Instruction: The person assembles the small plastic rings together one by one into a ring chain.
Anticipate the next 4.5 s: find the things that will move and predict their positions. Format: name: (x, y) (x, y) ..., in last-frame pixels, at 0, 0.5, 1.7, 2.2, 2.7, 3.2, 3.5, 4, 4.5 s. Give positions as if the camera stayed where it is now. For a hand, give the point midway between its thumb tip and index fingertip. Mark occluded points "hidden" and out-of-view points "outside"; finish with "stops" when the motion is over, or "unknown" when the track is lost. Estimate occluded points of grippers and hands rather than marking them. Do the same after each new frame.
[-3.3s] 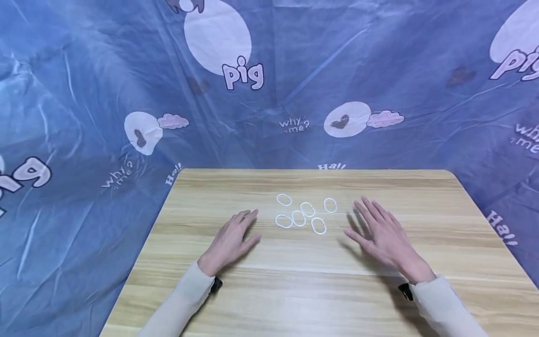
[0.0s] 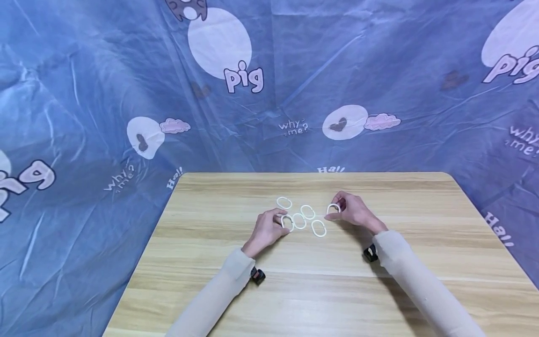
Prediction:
white plastic ring: (287, 223) (286, 225) (295, 239) (301, 251) (310, 255) (313, 260) (313, 261) (311, 264) (308, 270)
white plastic ring: (334, 212) (332, 216) (335, 236) (326, 248) (323, 249) (320, 252) stops
left hand: (294, 225) (292, 225) (301, 241) (307, 252) (315, 257) (319, 262) (318, 263) (316, 264) (315, 261)
right hand: (337, 214) (342, 210) (349, 234) (340, 246) (337, 249) (334, 253) stops

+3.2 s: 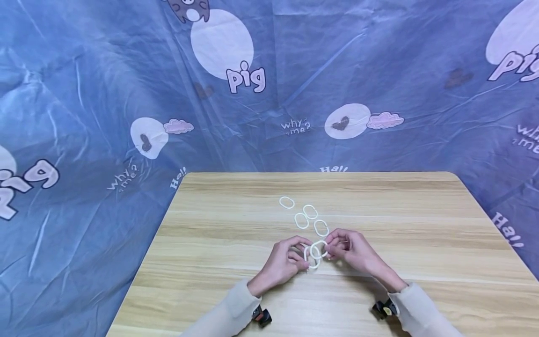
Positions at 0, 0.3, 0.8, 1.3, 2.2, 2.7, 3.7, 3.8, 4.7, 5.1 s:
white plastic ring: (319, 250) (317, 251) (317, 250) (317, 252) (316, 253) (316, 254) (312, 254) (312, 254) (309, 250) (308, 248)
left hand: (317, 259) (317, 261) (315, 261) (314, 258) (315, 249) (318, 252) (314, 256) (314, 256) (310, 252) (309, 250)
right hand: (333, 250) (331, 252) (332, 250) (330, 249) (329, 251) (328, 250) (330, 235) (331, 233) (324, 224) (321, 224)

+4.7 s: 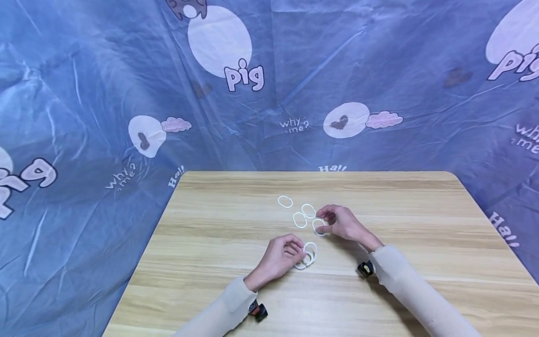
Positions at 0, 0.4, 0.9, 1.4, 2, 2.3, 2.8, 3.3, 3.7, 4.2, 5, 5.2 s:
white plastic ring: (303, 262) (302, 260) (301, 259) (300, 257) (299, 258) (299, 258) (296, 256) (294, 248) (293, 249) stops
white plastic ring: (309, 253) (308, 251) (308, 249) (307, 244) (305, 246) (304, 245) (302, 243) (299, 237) stops
white plastic ring: (319, 227) (319, 225) (320, 226) (322, 231) (324, 233) (322, 233) (318, 231) (313, 228) (309, 231) (305, 233) stops
left hand: (310, 254) (309, 252) (310, 252) (307, 247) (307, 248) (306, 248) (303, 246) (301, 240) stops
right hand: (324, 225) (321, 226) (323, 229) (324, 228) (331, 227) (331, 228) (330, 227) (325, 227) (320, 231) (316, 233) (312, 235) (312, 235)

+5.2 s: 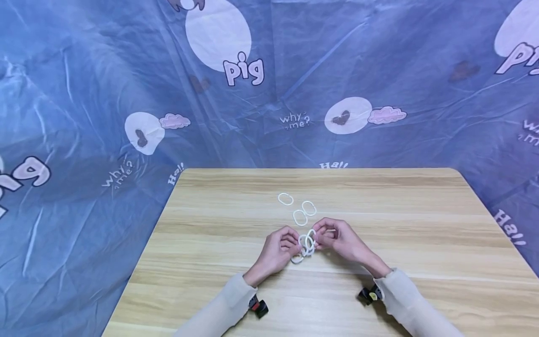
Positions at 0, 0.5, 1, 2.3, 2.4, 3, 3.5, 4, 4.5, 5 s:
white plastic ring: (310, 240) (308, 237) (310, 234) (313, 235) (313, 235) (311, 237) (308, 236) (306, 235) (303, 235) (300, 234)
left hand: (306, 246) (306, 247) (306, 249) (314, 233) (314, 233) (313, 235) (309, 236) (306, 236) (303, 235) (300, 234)
right hand: (320, 238) (320, 235) (322, 231) (324, 231) (324, 231) (323, 227) (327, 215) (322, 210) (317, 208) (313, 207)

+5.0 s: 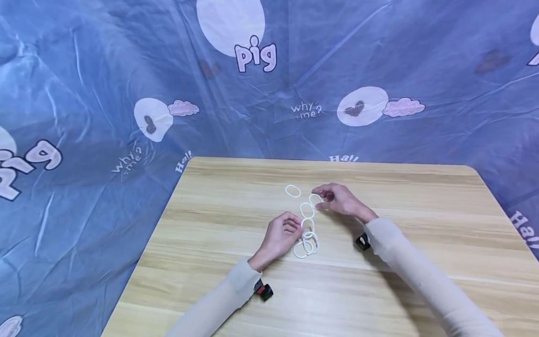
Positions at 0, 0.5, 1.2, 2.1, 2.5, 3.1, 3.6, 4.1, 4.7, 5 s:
white plastic ring: (316, 200) (315, 198) (319, 200) (324, 206) (326, 208) (328, 214) (326, 214) (322, 215) (318, 217) (316, 217)
right hand: (321, 201) (320, 201) (322, 202) (336, 202) (340, 206) (342, 212) (340, 212) (336, 214) (331, 215) (327, 215)

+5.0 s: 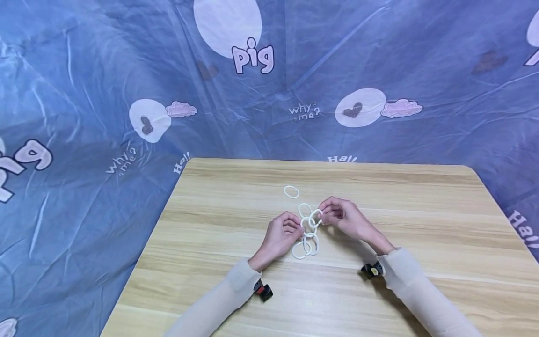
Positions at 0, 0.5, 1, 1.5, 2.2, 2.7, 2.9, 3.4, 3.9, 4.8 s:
white plastic ring: (316, 218) (312, 218) (311, 219) (310, 220) (312, 216) (312, 219) (311, 220) (312, 220) (311, 224) (307, 227)

